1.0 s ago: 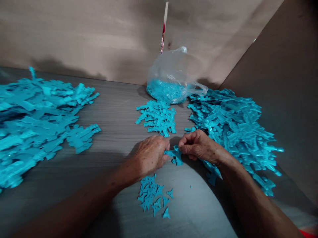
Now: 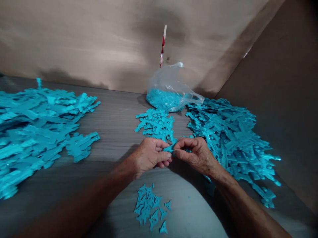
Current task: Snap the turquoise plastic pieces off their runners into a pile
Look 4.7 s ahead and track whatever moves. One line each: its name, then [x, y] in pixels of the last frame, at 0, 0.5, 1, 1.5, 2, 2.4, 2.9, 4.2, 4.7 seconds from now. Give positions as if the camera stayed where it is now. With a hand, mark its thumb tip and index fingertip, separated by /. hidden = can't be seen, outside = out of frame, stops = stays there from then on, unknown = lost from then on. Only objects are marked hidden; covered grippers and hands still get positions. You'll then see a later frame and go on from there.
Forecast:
turquoise plastic toy gun piece: [169, 149] [169, 145] [171, 142] [174, 140] [175, 140] [175, 141] [174, 143] [173, 145] [173, 145]
left hand: [171, 156]/[171, 151] [172, 152]/[172, 147] [170, 150]/[173, 149] [173, 151]/[176, 146] [171, 149]/[176, 144] [170, 149]/[172, 145] [171, 150]/[172, 149] [167, 145]/[169, 143] [166, 146]/[170, 141]
right hand: [177, 153]/[176, 157] [178, 149]/[177, 155] [178, 147]/[176, 152] [181, 148]/[179, 152] [182, 146]/[179, 151] [182, 145]/[181, 151] [179, 147]/[181, 143] [177, 144]/[174, 140] [169, 149]/[173, 138]

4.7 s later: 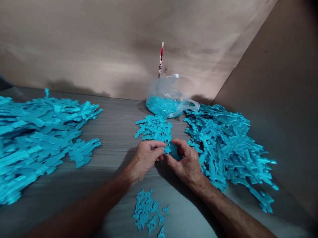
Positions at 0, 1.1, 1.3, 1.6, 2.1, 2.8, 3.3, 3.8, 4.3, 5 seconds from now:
turquoise plastic toy gun piece: hidden [189, 155] [189, 155] [188, 164] [177, 178] [173, 185] [173, 185] [173, 185] [173, 185] [175, 169]
small turquoise plastic trigger: hidden hidden hidden hidden hidden hidden [173, 164] [173, 159] [179, 156] [179, 156]
left hand: [165, 151]/[168, 147] [149, 181]/[152, 187] [151, 185]/[151, 187] [159, 181]/[157, 183] [162, 208]/[167, 214] [178, 219]/[175, 226] [171, 163]/[174, 164] [170, 159]/[171, 157] [165, 182]/[171, 184] [168, 182]/[171, 172]
right hand: [167, 154]/[171, 143] [197, 157]/[185, 151] [198, 155]/[187, 153] [193, 163]/[185, 162] [178, 171]/[171, 168] [171, 166]/[170, 165] [173, 162]/[176, 171] [174, 164]/[176, 167] [183, 160]/[183, 160] [182, 160]/[182, 160]

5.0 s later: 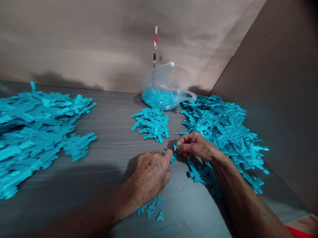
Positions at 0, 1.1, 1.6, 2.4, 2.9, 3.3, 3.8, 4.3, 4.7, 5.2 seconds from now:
turquoise plastic toy gun piece: [170, 159] [166, 140] [166, 139] [167, 136] [168, 136] [168, 139] [167, 141] [166, 137] [166, 136] [166, 139]
left hand: [165, 171]/[168, 162] [166, 149]/[166, 138] [168, 145]/[170, 143] [171, 146]/[170, 146] [166, 145]/[168, 131] [167, 146]/[169, 133] [167, 146]/[169, 137] [168, 145]/[166, 133] [166, 143]/[167, 134] [166, 145]/[169, 133]
right hand: [178, 150]/[179, 150] [175, 146]/[177, 152] [173, 145]/[176, 151] [175, 148]/[175, 153] [176, 144]/[180, 151] [173, 146]/[175, 152] [170, 146]/[172, 153] [172, 143]/[167, 141] [173, 142]/[168, 144] [172, 143]/[169, 144]

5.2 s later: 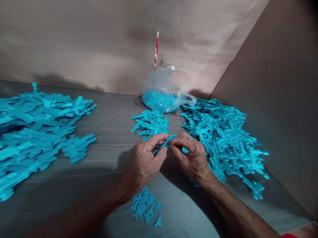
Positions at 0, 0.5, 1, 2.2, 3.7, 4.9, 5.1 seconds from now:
right hand: [171, 146]/[169, 147] [171, 147]/[169, 148] [170, 148]/[170, 150] [170, 151]/[174, 143] [169, 148]/[174, 133] [173, 148]/[172, 144] [172, 148]/[170, 146]

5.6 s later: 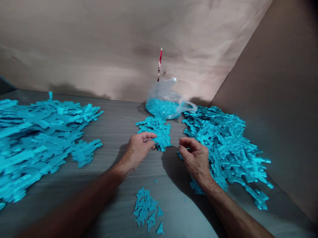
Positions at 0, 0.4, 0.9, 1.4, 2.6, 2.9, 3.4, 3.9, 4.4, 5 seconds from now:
turquoise plastic toy gun piece: [160, 141] [168, 146] [168, 147] [165, 142] hidden hidden hidden hidden hidden hidden
turquoise plastic toy gun piece: hidden hidden hidden hidden [190, 158] [189, 159] [176, 174] [167, 182] stops
left hand: [156, 143]/[157, 137] [163, 147]/[165, 142] [166, 150]/[168, 145] [161, 144]/[163, 139] [155, 183]/[153, 183] [161, 212]/[160, 206] [159, 209]/[161, 217] [166, 172]/[167, 166] [164, 166]/[165, 165] [160, 178]/[162, 172]
right hand: [180, 147]/[179, 142] [169, 155]/[169, 144] [171, 154]/[170, 148] [175, 149]/[174, 144] [197, 163]/[185, 154] [197, 154]/[189, 150] [183, 174]/[175, 166] [173, 170]/[171, 170] [176, 162]/[178, 166] [179, 161]/[180, 158]

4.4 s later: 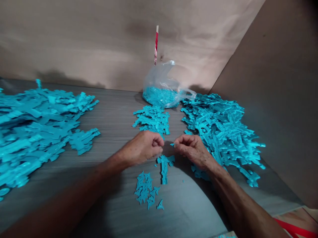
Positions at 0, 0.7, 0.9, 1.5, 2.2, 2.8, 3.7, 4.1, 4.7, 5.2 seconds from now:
turquoise plastic toy gun piece: [164, 166] [164, 166] [167, 165] [168, 150] [172, 146] [174, 145] [174, 149] [174, 146] [174, 143] [175, 141]
small turquoise plastic trigger: [172, 144] [176, 144] [178, 141] [178, 140] [177, 141] hidden hidden hidden hidden hidden
left hand: [162, 152]/[163, 151] [158, 163]/[160, 158] [165, 169]/[164, 158] [165, 154]/[172, 145] [167, 144]/[172, 140] [171, 144]/[169, 142] [172, 143]/[169, 138] [172, 146]/[170, 143] [171, 145]/[170, 140] [172, 141]/[171, 140]
right hand: [173, 147]/[176, 151] [176, 146]/[178, 144] [178, 142]/[180, 141] [180, 141]/[179, 138] [178, 144]/[178, 140] [178, 145]/[177, 144] [176, 143]/[177, 145] [176, 143]/[177, 144] [177, 142]/[178, 144] [180, 143]/[176, 143]

